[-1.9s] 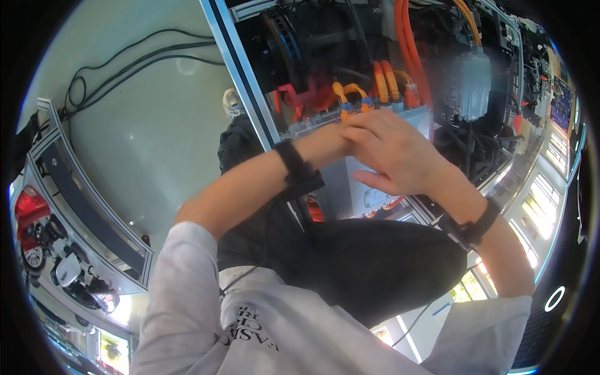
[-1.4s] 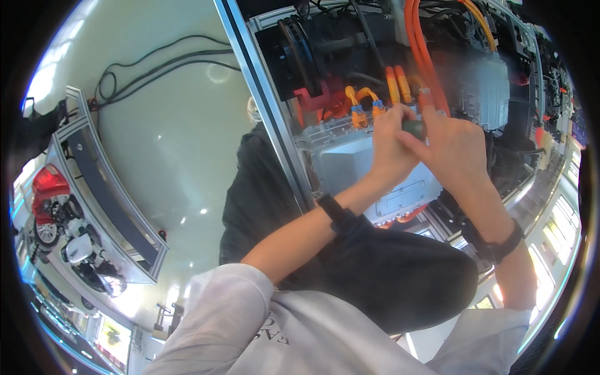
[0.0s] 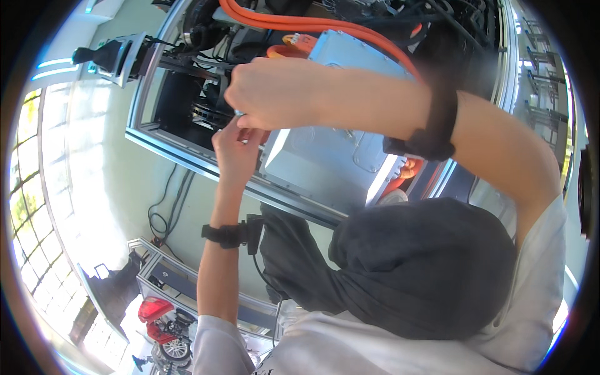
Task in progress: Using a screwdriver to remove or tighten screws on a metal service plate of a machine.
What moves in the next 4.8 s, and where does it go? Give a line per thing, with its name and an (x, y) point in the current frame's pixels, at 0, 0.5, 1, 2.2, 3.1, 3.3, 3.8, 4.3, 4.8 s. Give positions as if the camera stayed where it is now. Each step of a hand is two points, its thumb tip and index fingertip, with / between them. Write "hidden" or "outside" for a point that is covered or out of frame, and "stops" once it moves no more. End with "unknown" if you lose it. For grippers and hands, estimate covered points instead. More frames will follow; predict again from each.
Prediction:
green-handled screwdriver: hidden hidden hidden hidden (282, 129) (278, 119) (300, 124) (260, 148) hidden
left hand: (261, 125)/(258, 120) (252, 131)/(248, 125) (251, 140)/(249, 119) (243, 127)/(244, 110) (285, 138)/(275, 116) (288, 133)/(279, 109) (289, 130)/(286, 121) (285, 144)/(277, 128) (262, 145)/(250, 136)
right hand: (248, 128)/(267, 110) (253, 132)/(244, 124) (260, 142)/(252, 136) (242, 128)/(238, 122) (292, 143)/(286, 123) (290, 130)/(279, 114) (288, 142)/(293, 117) (283, 141)/(273, 126) (259, 141)/(249, 128)

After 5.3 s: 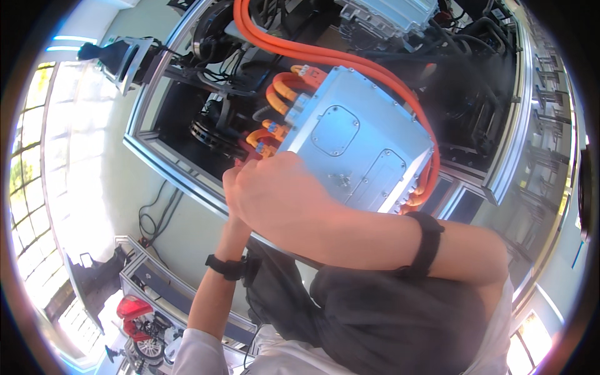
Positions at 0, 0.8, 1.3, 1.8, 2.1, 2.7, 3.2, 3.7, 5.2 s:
left hand: (264, 177)/(253, 163) (279, 180)/(264, 159) (279, 174)/(264, 157) (271, 171)/(262, 155) (282, 168)/(271, 153) (285, 170)/(277, 154) (285, 166)/(275, 145) (286, 164)/(280, 150) (313, 164)/(317, 153)
right hand: (269, 209)/(258, 193) (269, 196)/(247, 171) (275, 194)/(257, 168) (274, 198)/(263, 172) (275, 192)/(255, 164) (284, 199)/(264, 171) (276, 181)/(260, 162) (274, 185)/(256, 166) (441, 98)/(441, 96)

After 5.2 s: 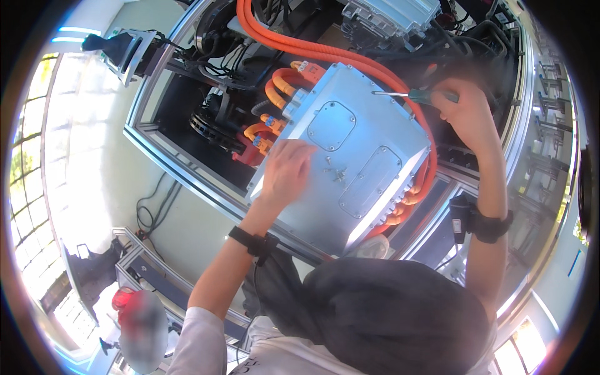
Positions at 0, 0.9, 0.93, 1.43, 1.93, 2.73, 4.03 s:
green-handled screwdriver: (415, 96) (393, 70) (393, 69) (383, 56) (390, 53) (374, 55) (367, 53)
left hand: (310, 159)/(315, 148) (312, 164)/(317, 147) (312, 165)/(317, 147) (316, 167)/(319, 148) (321, 168)/(324, 148) (326, 171)/(329, 154) (311, 163)/(315, 147)
right hand: (440, 97)/(440, 95) (414, 76)/(413, 65) (413, 74)/(413, 64) (390, 45)/(404, 42) (397, 48)/(412, 53) (384, 61)/(400, 55) (375, 48)/(373, 33)

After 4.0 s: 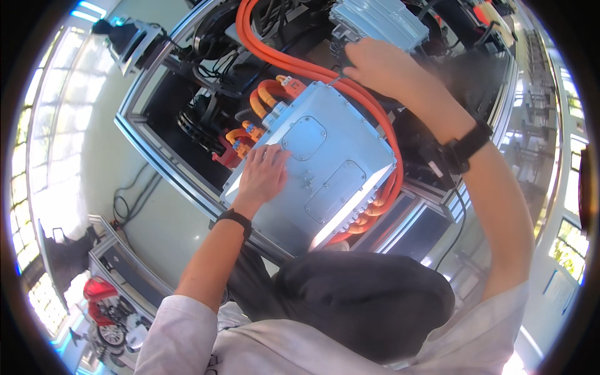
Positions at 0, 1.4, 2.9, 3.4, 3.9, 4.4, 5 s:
green-handled screwdriver: (345, 74) (332, 68) (339, 64) (330, 44) (335, 60) (340, 64) (346, 64)
left hand: (283, 169)/(288, 155) (339, 78)/(338, 76) (342, 68)/(340, 54) (340, 75)/(342, 65) (337, 71)/(338, 70) (341, 74)/(342, 74) (343, 74)/(341, 75)
right hand: (352, 70)/(354, 56) (342, 56)/(355, 50) (327, 47)/(339, 43) (328, 44)/(340, 41) (322, 41)/(333, 37) (326, 42)/(335, 38) (326, 38)/(336, 34)

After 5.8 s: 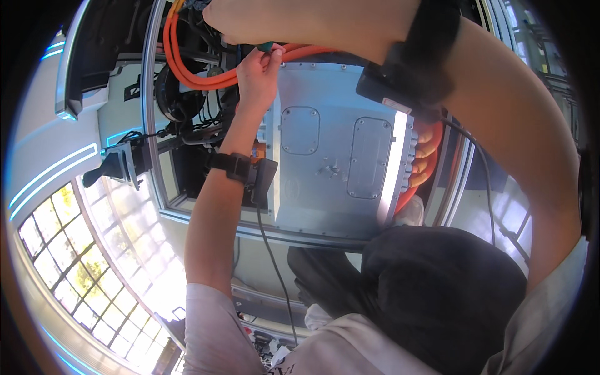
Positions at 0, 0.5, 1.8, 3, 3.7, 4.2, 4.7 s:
green-handled screwdriver: (265, 47) (276, 47) (272, 52) (343, 52) (378, 96) (374, 98) (363, 99)
left hand: (282, 50)/(282, 51) (289, 47)/(289, 48) (286, 62)/(281, 56) (321, 167)/(318, 155) (350, 123)/(325, 104) (339, 101)/(350, 94) (335, 100)/(346, 95)

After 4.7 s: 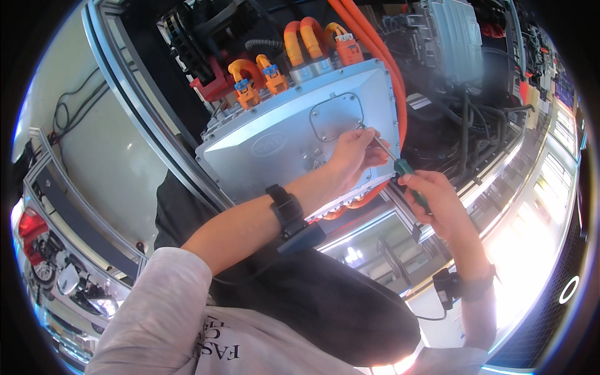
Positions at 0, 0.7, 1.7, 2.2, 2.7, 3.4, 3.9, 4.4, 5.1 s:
green-handled screwdriver: (401, 168) (400, 160) hidden hidden hidden (418, 67) (428, 71) (418, 66) (422, 83)
left hand: (370, 129)/(380, 137) (368, 128)/(377, 134) (361, 177)/(360, 196) (442, 13)/(450, 24) (548, 193)/(534, 183) (528, 361)/(537, 346) unknown
right hand: (408, 178)/(408, 189) (400, 172)/(415, 176) (404, 2)/outside outside (410, 33)/(409, 25) (421, 82)/(430, 84) (436, 75)/(437, 83) (422, 69)/(424, 78) (429, 98)/(438, 103)

